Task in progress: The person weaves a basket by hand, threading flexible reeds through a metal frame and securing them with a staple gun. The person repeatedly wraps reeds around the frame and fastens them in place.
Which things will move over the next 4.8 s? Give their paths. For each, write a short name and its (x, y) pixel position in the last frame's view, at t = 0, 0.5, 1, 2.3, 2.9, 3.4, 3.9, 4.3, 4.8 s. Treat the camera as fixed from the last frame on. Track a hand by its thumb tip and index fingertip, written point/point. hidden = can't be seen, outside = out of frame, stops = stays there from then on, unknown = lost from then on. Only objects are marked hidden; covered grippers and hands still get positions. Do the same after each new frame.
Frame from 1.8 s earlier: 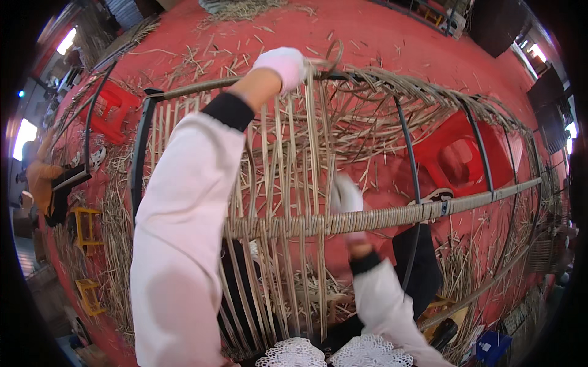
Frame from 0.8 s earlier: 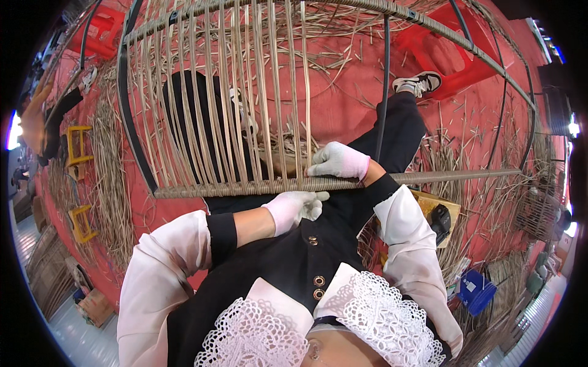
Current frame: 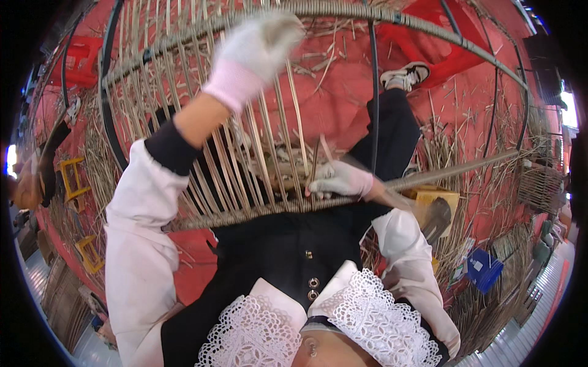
black pneumatic staple gun: (437, 220) (437, 220) (437, 220) (437, 220) (437, 220) (437, 220) (439, 228) (436, 207) (496, 174)
long tan reed strip: (317, 156) (301, 91) (296, 101) (295, 103) (295, 110) (296, 111) (294, 113) (298, 101) (309, 107)
left hand: (303, 39)/(298, 39) (253, 1)/(245, 18) (284, 24)/(278, 6) (281, 28)/(283, 10) (277, 30)/(285, 7) (284, 27)/(283, 10) (290, 28)/(283, 14) (296, 30)/(285, 19) (300, 21)/(302, 25)
right hand: (310, 187)/(309, 193) (278, 4)/(285, 3) (278, 10)/(287, 15) (301, 27)/(296, 34) (290, 21)/(280, 24) (288, 18)/(281, 24) (442, 191)/(446, 189) (426, 220)/(428, 224) (486, 201)/(484, 197)

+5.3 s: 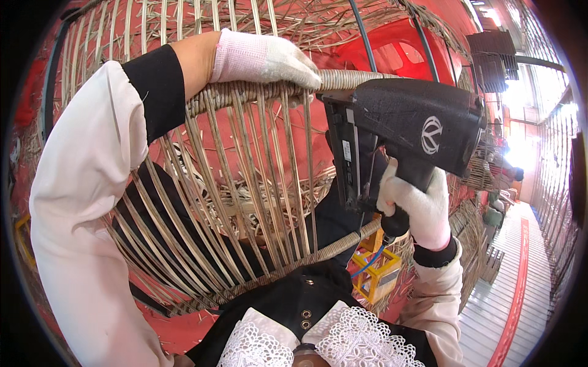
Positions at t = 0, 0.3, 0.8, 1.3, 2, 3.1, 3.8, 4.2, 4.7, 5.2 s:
black pneumatic staple gun: (402, 138) (401, 135) (401, 132) (395, 125) (423, 209) hidden hidden (399, 226) stops
long tan reed strip: (311, 174) (314, 172) (315, 173) (284, 172) stops
long tan reed strip: hidden hidden hidden hidden hidden outside outside outside (304, 2) outside
left hand: (321, 88)/(311, 80) (323, 86)/(315, 87) (323, 84)/(311, 92) (332, 52)/(314, 77) (293, 42)/(282, 61) outside outside outside outside outside
right hand: (391, 186)/(390, 190) (391, 181)/(392, 187) (395, 180)/(391, 186) (384, 171)/(385, 183) (414, 219)/(419, 214) outside outside (270, 59)/(264, 56) (271, 57)/(269, 56) (287, 33)/(284, 36)

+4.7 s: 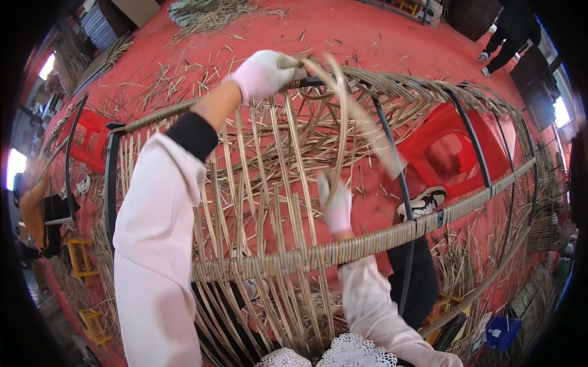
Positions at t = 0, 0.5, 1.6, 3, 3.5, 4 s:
long tan reed strip: (344, 124) (323, 125) (336, 307) (351, 287) (345, 292) (346, 309)
left hand: (298, 75)/(296, 76) (280, 70)/(278, 65) (347, 351)/(348, 351) (312, 241)/(305, 222) (340, 253)/(337, 233) (338, 249)/(336, 230)
right hand: (322, 184)/(321, 180) (328, 169)/(327, 171) (346, 345)/(344, 342) (343, 239)/(345, 223) (329, 211)/(331, 207) (337, 209)/(335, 204)

